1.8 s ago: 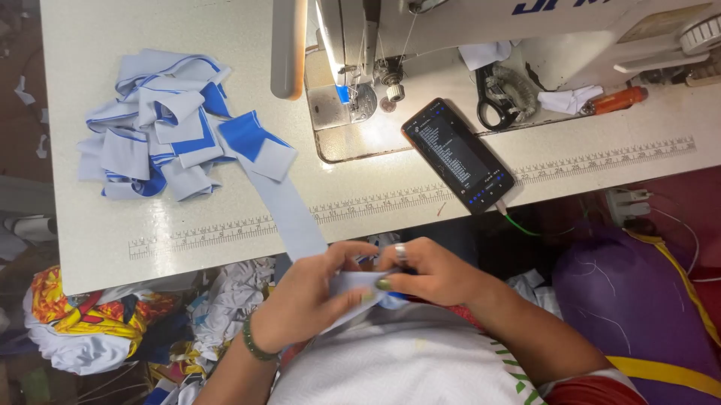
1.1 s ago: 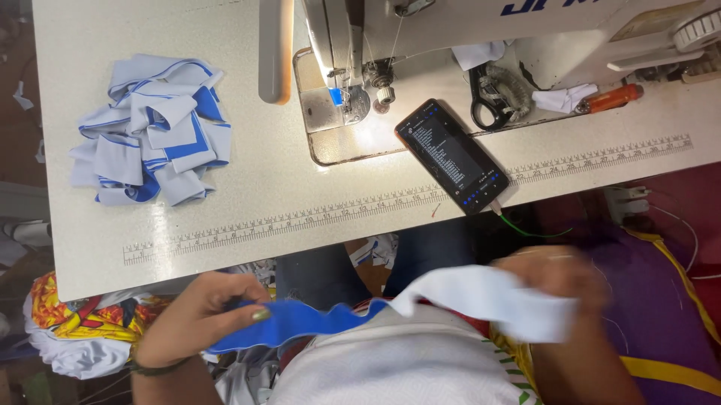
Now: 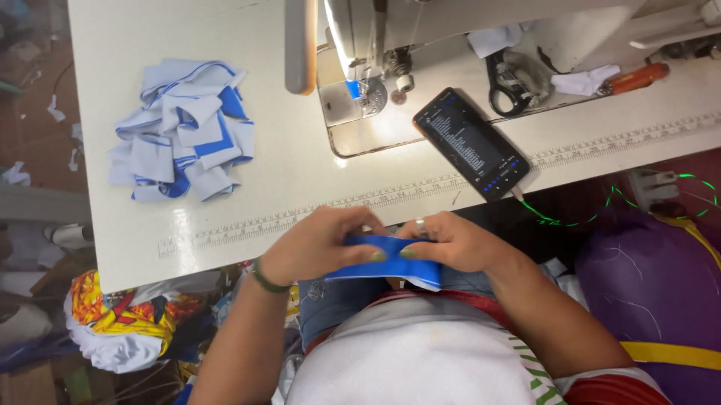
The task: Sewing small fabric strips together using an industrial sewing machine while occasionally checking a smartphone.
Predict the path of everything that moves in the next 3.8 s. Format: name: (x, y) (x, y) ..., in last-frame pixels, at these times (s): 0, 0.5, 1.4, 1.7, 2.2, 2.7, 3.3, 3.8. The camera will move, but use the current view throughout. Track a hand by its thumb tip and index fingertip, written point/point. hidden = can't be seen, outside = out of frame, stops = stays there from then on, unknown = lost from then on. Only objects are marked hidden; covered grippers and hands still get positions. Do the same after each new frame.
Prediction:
blue and white fabric strip: (389, 258) (405, 237) (394, 202) (393, 193) (387, 196) (396, 195) (393, 193) (385, 181)
left hand: (384, 251)/(383, 236) (372, 207)/(375, 206) (387, 149)/(386, 153) (379, 130)/(379, 130) (378, 128)/(377, 122) (373, 123)/(377, 120) (390, 171)/(373, 128) (382, 146)/(371, 106)
right hand: (402, 250)/(395, 252) (437, 247)/(435, 259) (392, 243)/(404, 246) (393, 242)/(395, 244) (391, 254)/(397, 253) (410, 242)/(408, 241) (405, 250)/(408, 250) (387, 239)/(389, 243)

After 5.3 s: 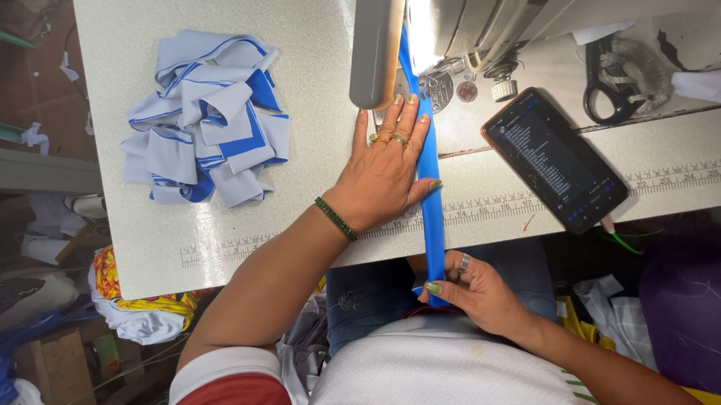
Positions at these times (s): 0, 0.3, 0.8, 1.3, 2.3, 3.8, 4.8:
blue and white fabric strip: (433, 208) (433, 208) (433, 206) (434, 202) (433, 175) (430, 162) (427, 133)
black smartphone with orange case: (554, 160) (554, 160) (554, 160) (554, 160) (554, 160) (554, 160) (610, 175)
left hand: (439, 183)/(426, 115) (440, 183)/(427, 115) (441, 183)/(426, 112) (441, 185)/(427, 114) (443, 187)/(429, 114) (443, 193)/(429, 117) (437, 218)/(429, 161)
right hand: (430, 285)/(429, 287) (430, 285)/(429, 287) (431, 285)/(432, 288) (434, 286)/(434, 289) (433, 286)/(430, 287) (443, 270)/(443, 227) (610, 204)/(622, 170)

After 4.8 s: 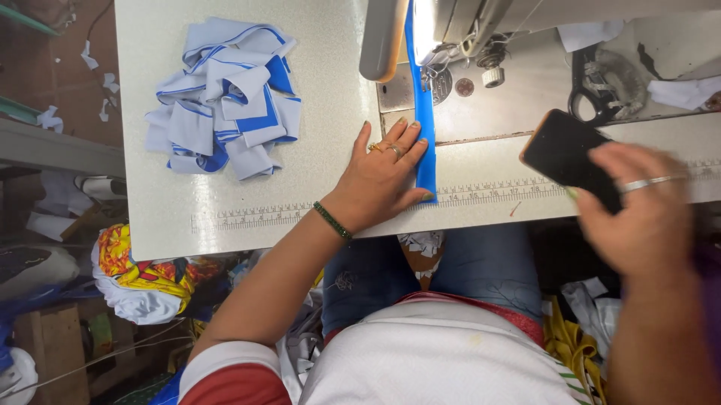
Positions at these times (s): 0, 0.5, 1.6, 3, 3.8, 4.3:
blue and white fabric strip: (425, 118) (425, 107) (427, 104) (416, 91) (416, 66) (416, 66)
blue and white fabric strip: hidden hidden hidden hidden (252, 37) (257, 14)
left hand: (430, 198)/(426, 143) (422, 195)/(428, 188) (429, 187)/(435, 161) (406, 110)/(410, 111) (236, 36)/(245, 32) (238, 3)/(238, 4)
right hand: (585, 188)/(596, 155) (460, 198)/(455, 198) (453, 209)/(437, 193) (431, 128)/(418, 112) (554, 179)/(591, 129) (569, 197)/(592, 136)

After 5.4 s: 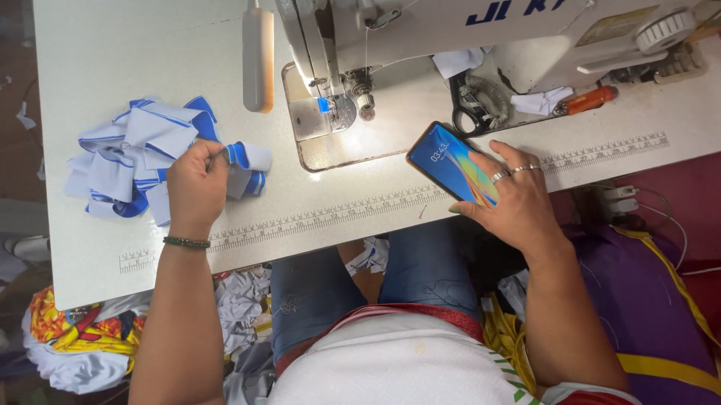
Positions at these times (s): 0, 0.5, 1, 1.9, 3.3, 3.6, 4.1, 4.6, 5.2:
blue and white fabric strip: (242, 160) (137, 122) (186, 142) (291, 189) (382, 264) (372, 256) (381, 262) (363, 226) (356, 209)
left hand: (220, 154)/(228, 159) (25, 105)/(69, 118) (159, 199)/(124, 176) (337, 259)/(339, 245) (341, 270)/(362, 257) (343, 262)/(360, 251) (357, 229)/(372, 224) (341, 172)/(351, 165) (332, 142)/(344, 135)
right hand: (454, 207)/(474, 153) (436, 192)/(448, 136) (461, 219)/(484, 155) (461, 224)/(479, 170) (393, 305)/(399, 275) (400, 280)/(395, 277) (386, 285)/(390, 281) (370, 274)/(373, 268) (373, 256)/(373, 260)

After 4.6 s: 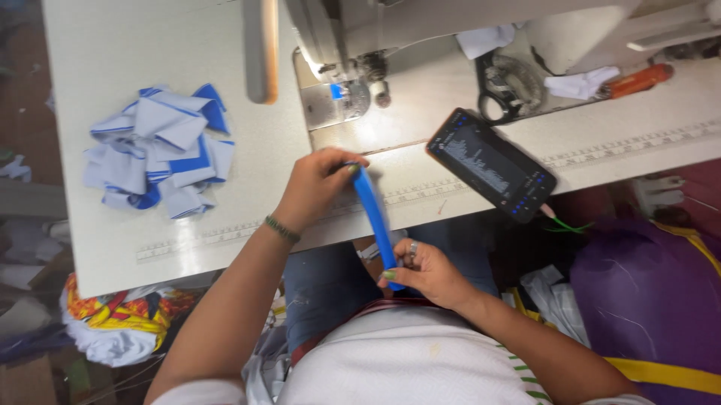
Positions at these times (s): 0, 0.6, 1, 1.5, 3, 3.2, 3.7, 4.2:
blue and white fabric strip: (377, 225) (370, 207) (376, 208) (374, 204) (358, 197) (357, 195) (356, 193) (357, 188)
left hand: (355, 167)/(366, 160) (346, 134)/(359, 126) (355, 124)/(367, 118) (379, 189)/(358, 139) (363, 170)/(351, 114) stops
right hand: (385, 275)/(388, 269) (388, 258)/(388, 262) (393, 254)/(392, 260) (383, 262)/(384, 261) (357, 264)/(358, 264) stops

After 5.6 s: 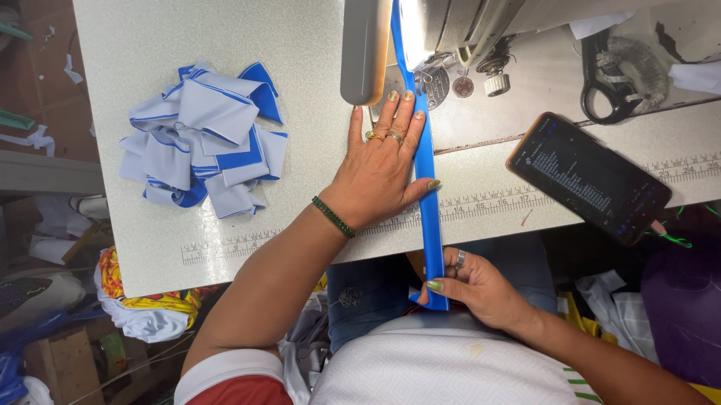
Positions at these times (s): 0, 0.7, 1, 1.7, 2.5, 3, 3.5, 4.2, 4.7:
blue and white fabric strip: (427, 174) (426, 171) (425, 168) (426, 160) (419, 121) (414, 115) (415, 109) stops
black smartphone with orange case: (588, 178) (588, 178) (588, 178) (588, 178) (592, 197) (639, 182) (642, 174) stops
left hand: (438, 183)/(423, 110) (440, 187)/(424, 112) (440, 189)/(424, 113) (438, 189)/(423, 116) (427, 158)/(417, 105) (437, 202)/(422, 184) (424, 180)/(426, 177) (429, 182)/(426, 184) (420, 152)/(418, 123)
right hand: (430, 283)/(430, 281) (430, 283)/(427, 282) (429, 284)/(427, 281) (434, 269)/(440, 228) (495, 204)/(495, 158) (644, 214)/(659, 150) (466, 196)/(443, 182) (452, 208)/(426, 191) (455, 209)/(427, 193)

